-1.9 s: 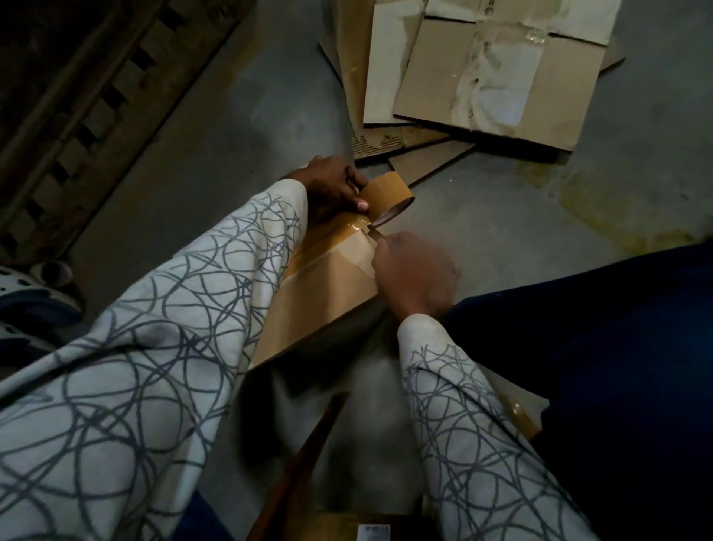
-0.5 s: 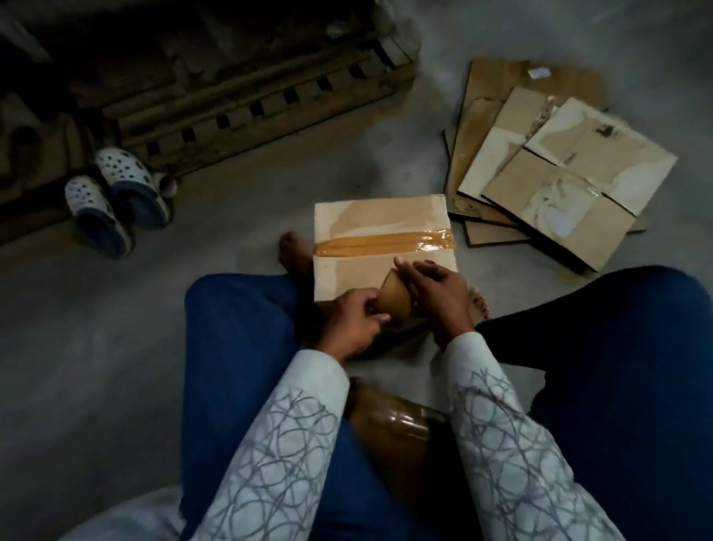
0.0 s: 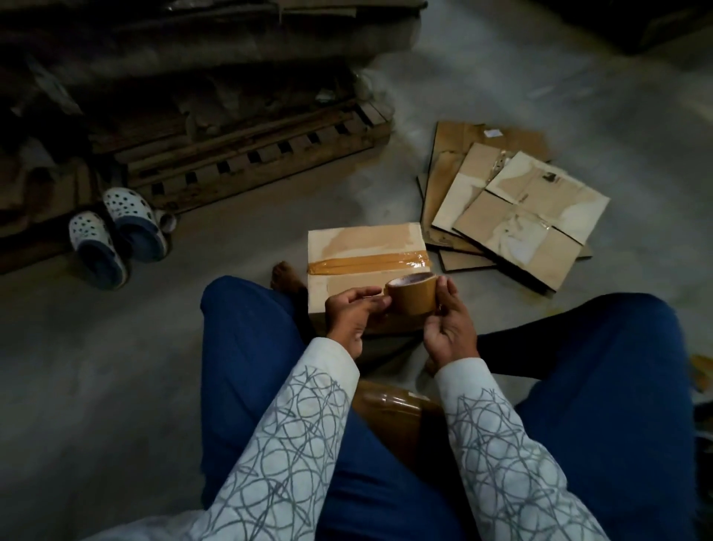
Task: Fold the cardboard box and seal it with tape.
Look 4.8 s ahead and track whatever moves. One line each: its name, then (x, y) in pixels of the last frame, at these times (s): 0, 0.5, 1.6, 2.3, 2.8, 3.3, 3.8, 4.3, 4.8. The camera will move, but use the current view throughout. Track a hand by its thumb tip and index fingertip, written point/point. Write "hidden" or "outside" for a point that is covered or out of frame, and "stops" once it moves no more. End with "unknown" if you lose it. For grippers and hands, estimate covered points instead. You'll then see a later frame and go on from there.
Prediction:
taped cardboard box: (365, 268) (365, 268) (365, 268) (365, 268) (365, 268) (365, 268) (406, 273) stops
brown packing tape roll: (411, 293) (382, 307) (365, 298) (364, 336) (366, 329) (366, 332) (366, 331) (373, 352) (372, 348)
blue utility knife: (410, 279) (407, 284) (385, 296) (384, 338) (382, 318) (382, 322) hidden hidden hidden
left hand: (390, 304)/(380, 294) (367, 295)/(371, 289) (353, 272)/(354, 271) (325, 239)/(325, 238) (335, 245)/(334, 244) (337, 246)/(335, 241) (344, 251)/(347, 247) (343, 255)/(346, 248) (352, 272)/(334, 259)
right hand: (436, 280)/(440, 277) (387, 309)/(394, 289) (356, 312)/(371, 299) (361, 325)/(367, 340) (364, 321)/(368, 335) (364, 313)/(366, 333) (365, 312)/(365, 336) (368, 333)/(372, 357) (369, 331)/(379, 356)

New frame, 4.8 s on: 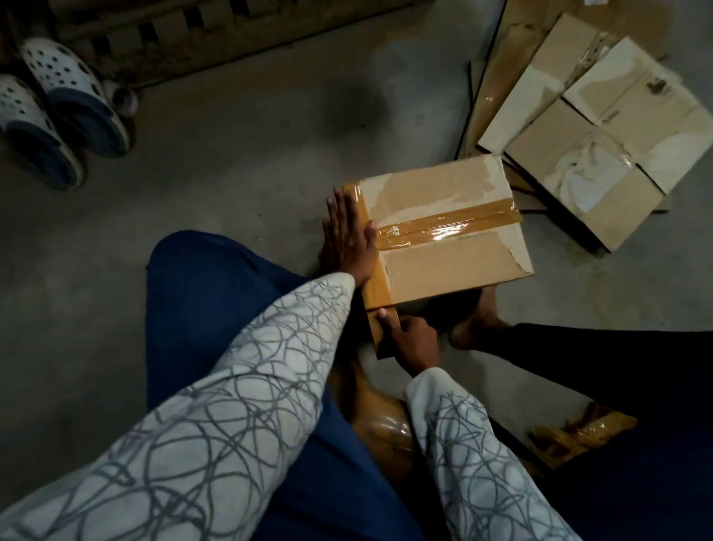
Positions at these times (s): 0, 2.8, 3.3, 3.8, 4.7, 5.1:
taped cardboard box: (438, 232) (436, 245) (436, 245) (436, 245) (439, 212) (433, 206)
brown packing tape roll: (384, 331) hidden hidden (393, 340) (369, 303) (370, 300)
blue utility knife: hidden hidden hidden (383, 289) (393, 261) (400, 254)

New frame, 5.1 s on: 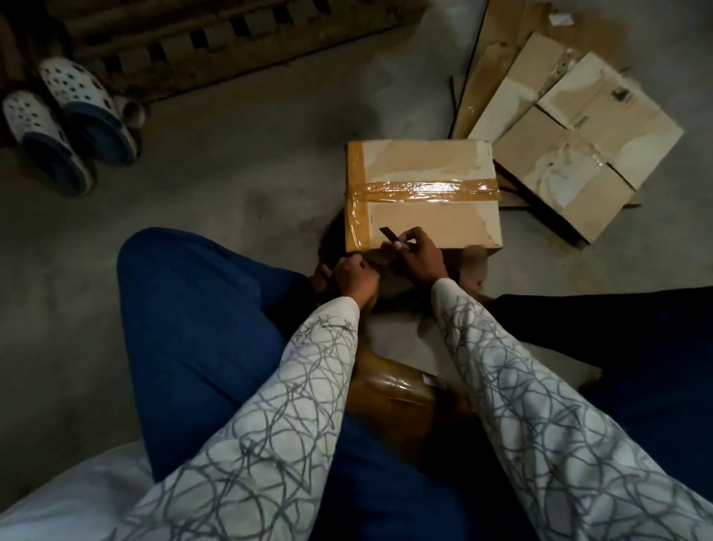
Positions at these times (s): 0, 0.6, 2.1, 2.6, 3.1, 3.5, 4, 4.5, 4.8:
brown packing tape roll: (368, 281) (394, 270) (544, 237) (524, 207) (532, 205) (530, 235) (507, 262) (494, 262) (488, 264)
blue utility knife: (393, 238) hidden (576, 244) (555, 202) (548, 210) hidden hidden hidden hidden
left hand: (362, 264)/(369, 267) (378, 251)/(380, 247) (512, 129)/(500, 130) (498, 125)/(475, 131) (499, 128)/(492, 135) (488, 130)/(481, 143) (489, 129)/(480, 143) (495, 204)/(503, 176) (491, 231)/(496, 202)
right hand: (397, 245)/(400, 242) (409, 267)/(412, 262) (577, 192)/(536, 225) (526, 184)/(530, 198) (533, 179)/(530, 197) (539, 209)/(534, 227) (516, 245)/(513, 260) (498, 245)/(505, 256) (490, 249)/(501, 256)

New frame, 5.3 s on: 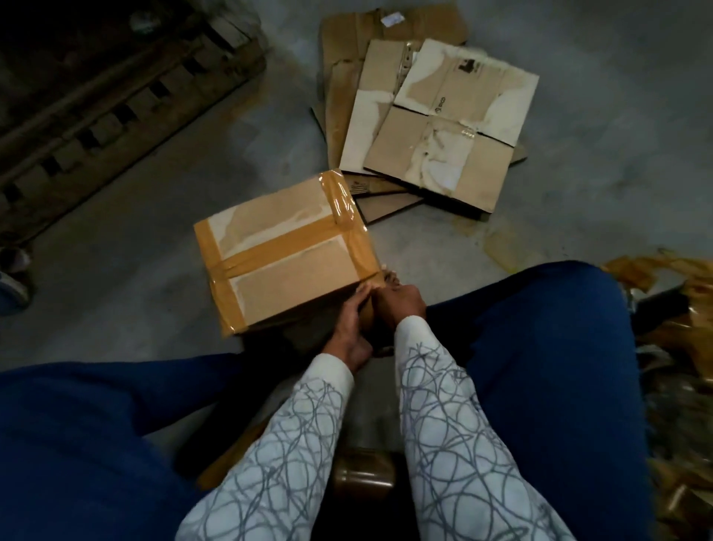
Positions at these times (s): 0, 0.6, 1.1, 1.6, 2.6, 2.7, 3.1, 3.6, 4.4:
brown packing tape roll: (373, 303) (379, 307) (379, 298) (378, 313) (361, 325) (351, 305) (343, 294) (316, 258) (346, 289)
blue utility knife: hidden (400, 266) (370, 264) (376, 281) (377, 268) (374, 267) (380, 272) (360, 272) (380, 242)
left hand: (372, 287)/(390, 291) (376, 293)/(386, 290) (375, 277)/(366, 276) (374, 287)/(383, 301) (356, 300)/(358, 301) (348, 282)/(345, 280) (329, 257)/(296, 264) (312, 268)/(327, 255) (345, 301)/(331, 251)
right hand: (372, 286)/(388, 285) (394, 269)/(413, 263) (384, 265)/(377, 257) (393, 282)/(382, 274) (375, 269)/(378, 266) (373, 264)/(377, 263) (371, 267)/(374, 266) (339, 268)/(346, 266) (384, 255)/(378, 250)

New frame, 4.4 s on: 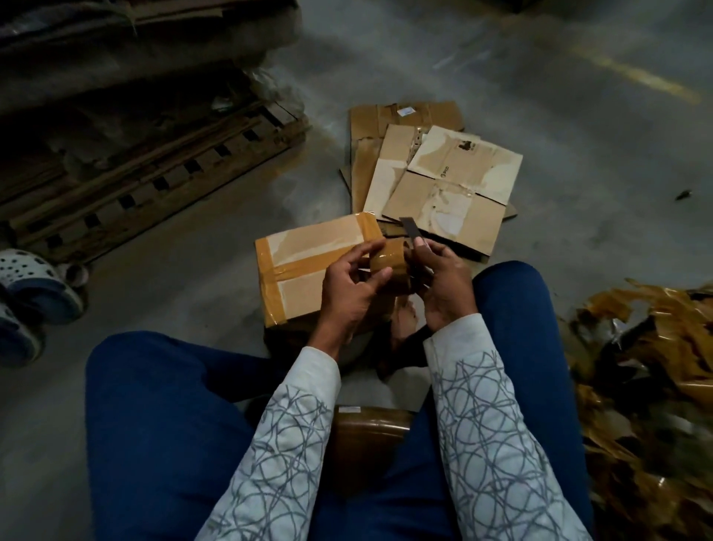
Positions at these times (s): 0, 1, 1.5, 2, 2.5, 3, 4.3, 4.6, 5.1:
brown packing tape roll: (390, 265) (367, 230) (362, 257) (356, 260) (354, 266) (353, 263) (356, 241) (360, 234) (368, 239)
blue utility knife: (414, 234) (411, 240) (398, 277) (393, 278) (391, 282) (387, 287) (387, 241) (387, 236) (404, 235)
left hand: (390, 272)/(382, 238) (367, 255)/(348, 242) (374, 280)/(357, 271) (369, 285)/(353, 280) (365, 293)/(352, 291) (355, 293)/(343, 287) (346, 257)/(328, 244) (338, 250)/(341, 249) (351, 253)/(343, 222)
right hand: (417, 242)/(412, 242) (376, 241)/(371, 230) (377, 263)/(377, 255) (373, 260)/(376, 256) (374, 271)/(382, 266) (371, 291)/(369, 272) (353, 269)/(366, 245) (356, 271)/(369, 238) (363, 261)/(379, 235)

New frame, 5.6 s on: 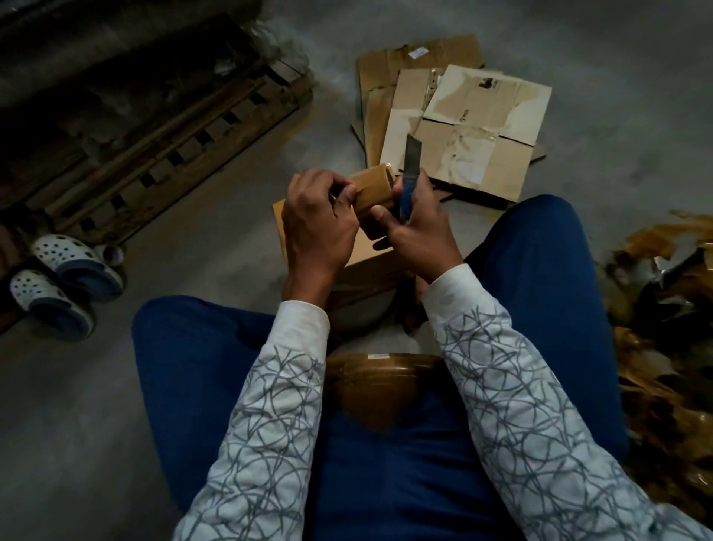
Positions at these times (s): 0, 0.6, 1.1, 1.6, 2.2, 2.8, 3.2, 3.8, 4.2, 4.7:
brown packing tape roll: (372, 192) (377, 185) (379, 194) (371, 232) (352, 251) (350, 249) (356, 249) (442, 242) (444, 243) (452, 260)
blue utility knife: (409, 178) (403, 181) (416, 177) (417, 187) (389, 211) (364, 213) (377, 212) (445, 219) (446, 228) (451, 221)
left hand: (346, 187)/(345, 190) (364, 198)/(361, 195) (352, 187)/(350, 187) (340, 197)/(338, 192) (334, 215)/(332, 211) (328, 210)/(324, 202) (329, 216)/(307, 187) (335, 261)/(338, 257) (357, 280)/(360, 280) (360, 276)/(361, 274)
right hand: (374, 209)/(391, 184) (383, 218)/(393, 183) (371, 207)/(396, 188) (381, 192)/(394, 197) (360, 209)/(365, 195) (348, 223)/(354, 200) (358, 217)/(359, 207) (456, 225)/(454, 215) (456, 226)/(452, 222) (446, 221)/(442, 217)

